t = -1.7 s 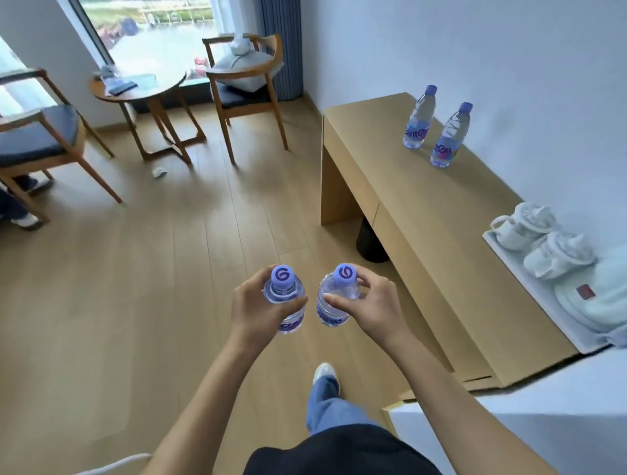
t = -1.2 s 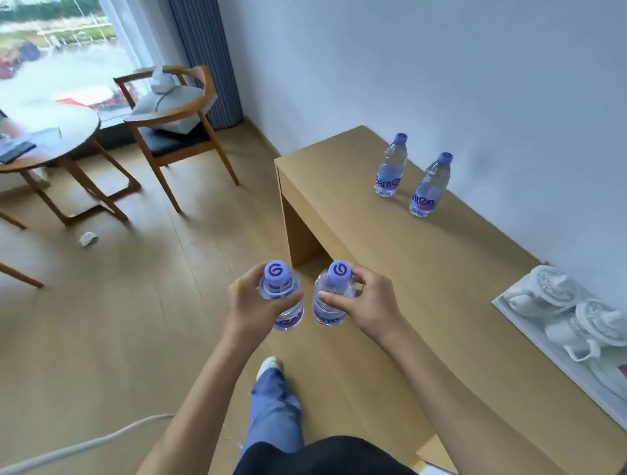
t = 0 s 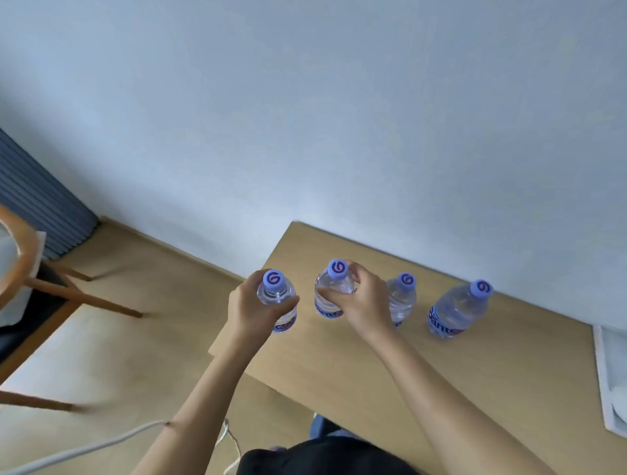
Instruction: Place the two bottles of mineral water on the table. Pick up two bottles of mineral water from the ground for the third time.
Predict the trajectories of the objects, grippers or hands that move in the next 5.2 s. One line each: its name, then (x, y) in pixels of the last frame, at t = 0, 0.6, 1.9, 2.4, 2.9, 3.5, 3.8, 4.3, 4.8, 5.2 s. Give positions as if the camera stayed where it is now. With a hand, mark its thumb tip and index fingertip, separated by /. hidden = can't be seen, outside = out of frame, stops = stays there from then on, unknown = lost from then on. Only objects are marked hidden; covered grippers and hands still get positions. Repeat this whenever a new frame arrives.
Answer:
clear water bottle with blue cap: (278, 299) (298, 226) (302, 251) hidden hidden hidden hidden hidden hidden hidden
clear water bottle with blue cap: (333, 289) (350, 222) (364, 257) hidden hidden hidden hidden hidden hidden hidden
left hand: (295, 301)/(285, 287) (313, 238)/(304, 223) (429, 380)/(441, 347) outside unknown
right hand: (320, 286)/(329, 277) (350, 235)/(356, 231) (428, 403)/(463, 401) outside unknown

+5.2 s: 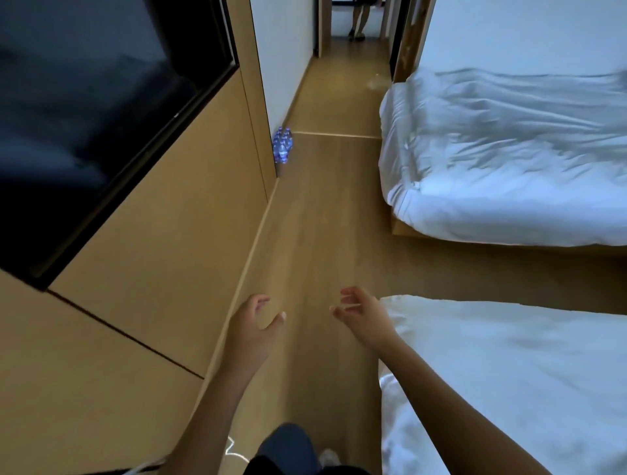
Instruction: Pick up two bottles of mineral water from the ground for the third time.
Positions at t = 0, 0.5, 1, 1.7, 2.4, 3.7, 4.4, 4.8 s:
left hand: (284, 313)/(275, 296) (303, 179)/(297, 173) (309, 111)/(305, 104) (310, 62)/(307, 60) (306, 39)/(302, 39) (285, 59)/(281, 61) (291, 105)/(286, 107) (291, 128)/(282, 129)
right hand: (332, 306)/(339, 293) (338, 184)/(344, 181) (331, 123)/(336, 123) (326, 66)/(329, 67) (321, 40)/(322, 41) (290, 53)/(286, 55) (294, 102)/(291, 103) (292, 128)/(288, 127)

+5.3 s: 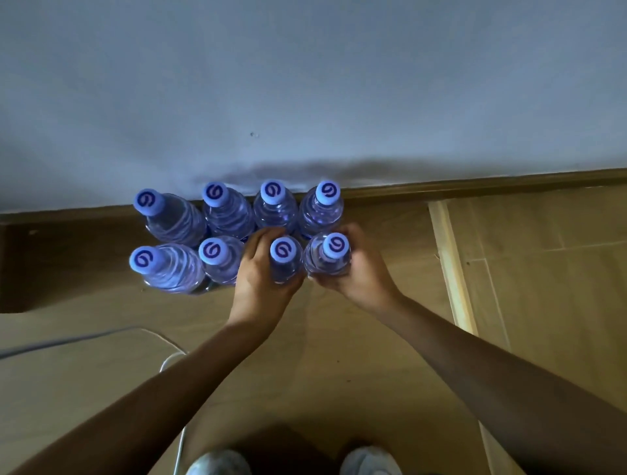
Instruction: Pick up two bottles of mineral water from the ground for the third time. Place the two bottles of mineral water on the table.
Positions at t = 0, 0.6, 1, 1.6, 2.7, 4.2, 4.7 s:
clear water bottle with blue cap: (327, 254) (356, 262) hidden hidden hidden hidden hidden
left hand: (302, 271)/(286, 236) (321, 296)/(306, 230) unknown
right hand: (306, 276)/(323, 231) (335, 299)/(351, 246) unknown

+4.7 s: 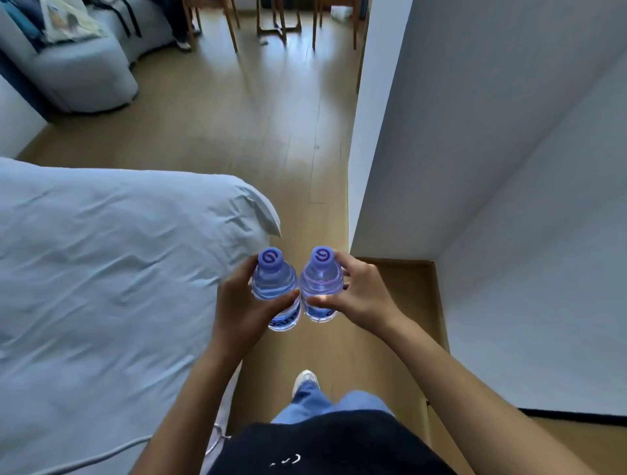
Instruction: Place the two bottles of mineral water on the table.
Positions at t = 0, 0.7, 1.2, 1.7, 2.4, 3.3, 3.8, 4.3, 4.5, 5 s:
clear water bottle with blue cap: (276, 287) (259, 73) (257, 12) outside outside outside outside outside outside outside
clear water bottle with blue cap: (321, 283) (283, 63) (274, 6) outside outside outside outside outside stops
left hand: (298, 292)/(283, 263) (274, 86)/(263, 63) (268, 27)/(262, 4) outside outside outside outside outside outside outside
right hand: (306, 296)/(316, 253) (278, 93)/(284, 77) (272, 34)/(279, 24) (285, 2)/outside outside outside outside outside outside outside

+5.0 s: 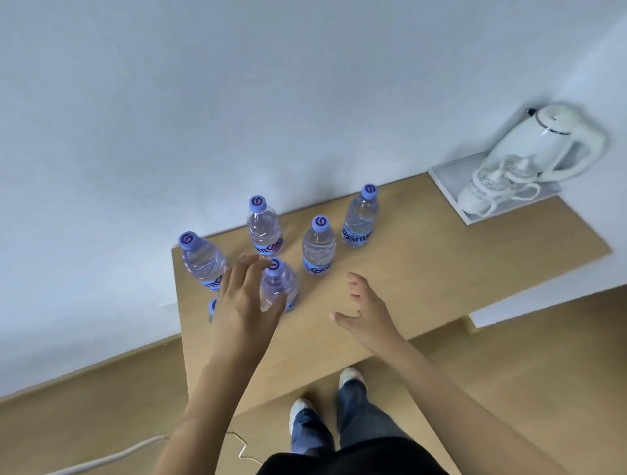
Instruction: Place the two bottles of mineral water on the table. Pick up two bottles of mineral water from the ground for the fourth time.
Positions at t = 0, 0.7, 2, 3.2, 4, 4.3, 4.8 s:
left hand: (280, 298)/(269, 268) outside/(625, 332) outside outside outside outside outside
right hand: (330, 313)/(346, 273) outside outside outside outside outside outside

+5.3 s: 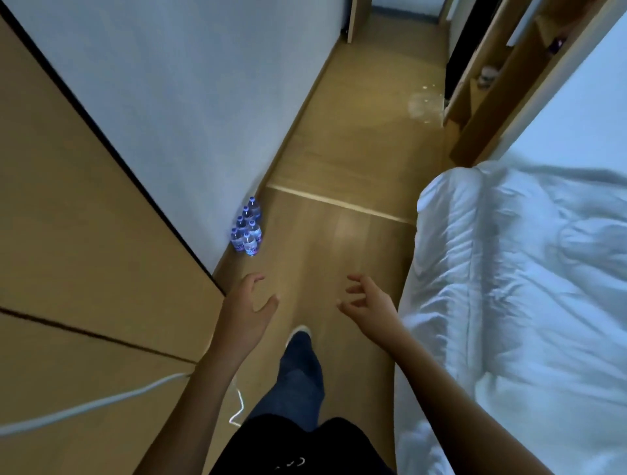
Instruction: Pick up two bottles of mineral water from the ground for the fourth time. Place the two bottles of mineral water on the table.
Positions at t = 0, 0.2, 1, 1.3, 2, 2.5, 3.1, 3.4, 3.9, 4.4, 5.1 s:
clear water bottle with blue cap: (251, 245) (251, 245) (251, 245) (251, 245) (251, 245) (251, 245) (251, 245) (251, 243) (252, 242) (249, 225) (228, 240)
clear water bottle with blue cap: (255, 231) (255, 231) (255, 231) (255, 231) (255, 231) (255, 231) (255, 231) (255, 230) (259, 231) (256, 212) (216, 211)
left hand: (277, 295)/(266, 275) (270, 219)/(261, 205) (272, 118)/(261, 117) (267, 127)/(253, 129) (250, 173)/(240, 177) (259, 209)/(250, 212) (259, 235)/(245, 236) (256, 235)/(245, 236) (257, 235)/(248, 233) (255, 214)/(240, 213) (230, 207)/(215, 223)
right hand: (335, 298)/(346, 273) (324, 221)/(332, 203) (300, 105)/(295, 99) (281, 115)/(272, 111) (262, 154)/(255, 150) (267, 193)/(261, 190) (261, 230)/(256, 224) (257, 235)/(250, 227) (258, 235)/(253, 228) (258, 214)/(250, 206) (234, 204)/(202, 205)

